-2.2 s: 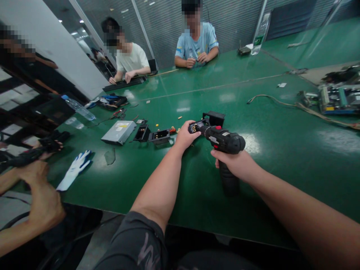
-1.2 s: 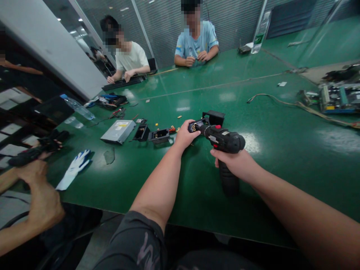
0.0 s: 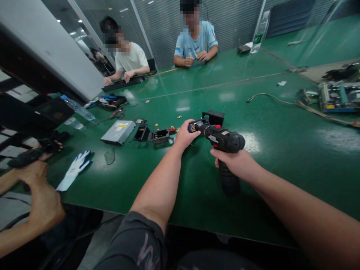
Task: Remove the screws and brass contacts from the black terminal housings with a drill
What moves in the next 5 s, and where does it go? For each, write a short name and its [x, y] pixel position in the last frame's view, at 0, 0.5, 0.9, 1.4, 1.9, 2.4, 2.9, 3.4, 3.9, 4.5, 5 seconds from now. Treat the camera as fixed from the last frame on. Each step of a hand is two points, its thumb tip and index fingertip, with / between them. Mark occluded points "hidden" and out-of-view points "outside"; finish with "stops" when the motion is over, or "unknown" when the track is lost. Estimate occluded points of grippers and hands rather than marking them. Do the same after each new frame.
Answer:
black and red cordless drill: [227, 149] [228, 148] [227, 148] [227, 149] [227, 148] [227, 149] [228, 149] [228, 150] [232, 150] [282, 168] [238, 156]
left hand: [198, 133]/[195, 122] [198, 133]/[195, 122] [198, 133]/[195, 122] [198, 133]/[195, 122] [198, 133]/[195, 122] [197, 135]/[195, 122] [197, 135]/[195, 122] [197, 134]/[195, 122] [197, 133]/[195, 121] [197, 129]/[192, 118] [194, 130]/[190, 116]
right hand: [209, 152]/[216, 159] [209, 152]/[216, 159] [209, 153]/[216, 160] [209, 152]/[214, 156] [210, 152]/[214, 150] [210, 152]/[216, 152] [210, 152]/[214, 150] [211, 155]/[212, 144] [211, 154]/[215, 148] [256, 167]/[261, 151] [243, 165]/[235, 141]

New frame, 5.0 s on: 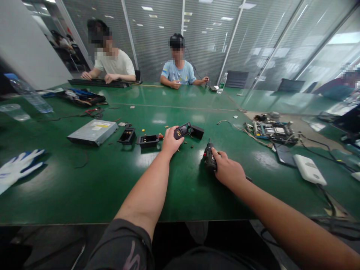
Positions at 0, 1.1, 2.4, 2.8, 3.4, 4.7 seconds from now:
black and red cordless drill: [214, 160] [210, 152] [223, 145] [222, 148] [218, 154] [219, 155]
black terminal housing with brass contacts: [182, 131] [181, 135] [171, 126] [169, 124] [176, 125] [177, 126]
left hand: [181, 139]/[179, 127] [180, 141]/[180, 130] [165, 128]/[174, 129] [164, 128]/[169, 130] [172, 127]/[173, 130] [174, 126]/[175, 130]
right hand: [217, 167]/[212, 149] [213, 157]/[211, 143] [220, 149]/[224, 136] unknown

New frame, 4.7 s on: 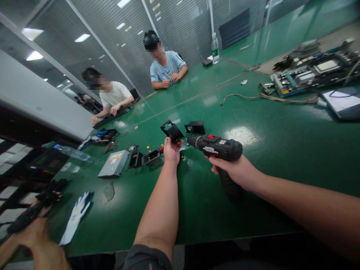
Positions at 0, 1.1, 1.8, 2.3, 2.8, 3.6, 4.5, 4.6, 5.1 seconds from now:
black terminal housing with brass contacts: [172, 132] [172, 136] [175, 138] [172, 138] stops
left hand: [169, 134]/[172, 137] [164, 133]/[177, 132] [167, 134]/[179, 134] [161, 135]/[174, 135] [162, 134]/[179, 136] stops
right hand: [206, 160]/[207, 159] [205, 162]/[209, 163] [210, 166]/[203, 142] [207, 156]/[207, 153] [206, 164]/[207, 163] [206, 161]/[207, 162] [206, 163]/[206, 163] [206, 163]/[206, 163] [206, 164]/[208, 165]

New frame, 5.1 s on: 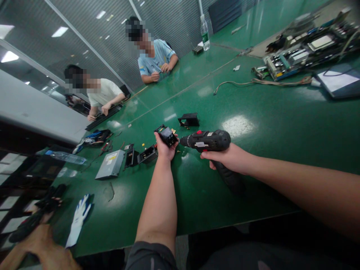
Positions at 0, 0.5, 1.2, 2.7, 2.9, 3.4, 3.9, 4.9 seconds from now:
right hand: [199, 157]/[202, 158] [198, 160]/[206, 163] [201, 159]/[198, 154] [198, 156]/[202, 155] [200, 154]/[200, 148] [204, 160]/[201, 149] [201, 162]/[201, 150] [199, 164]/[200, 138]

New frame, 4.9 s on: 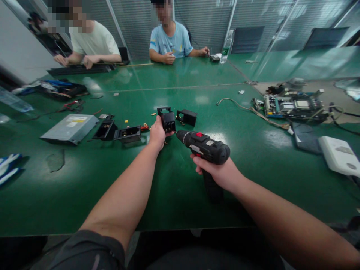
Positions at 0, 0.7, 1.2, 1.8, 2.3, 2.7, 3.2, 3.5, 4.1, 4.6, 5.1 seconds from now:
right hand: [189, 162]/[194, 137] [189, 161]/[194, 137] [190, 161]/[194, 136] [187, 162]/[193, 136] [188, 163]/[191, 137] [189, 163]/[191, 139] [188, 163]/[191, 139] [188, 163]/[191, 140] [189, 162]/[192, 138] [190, 162]/[193, 139] [189, 160]/[193, 148]

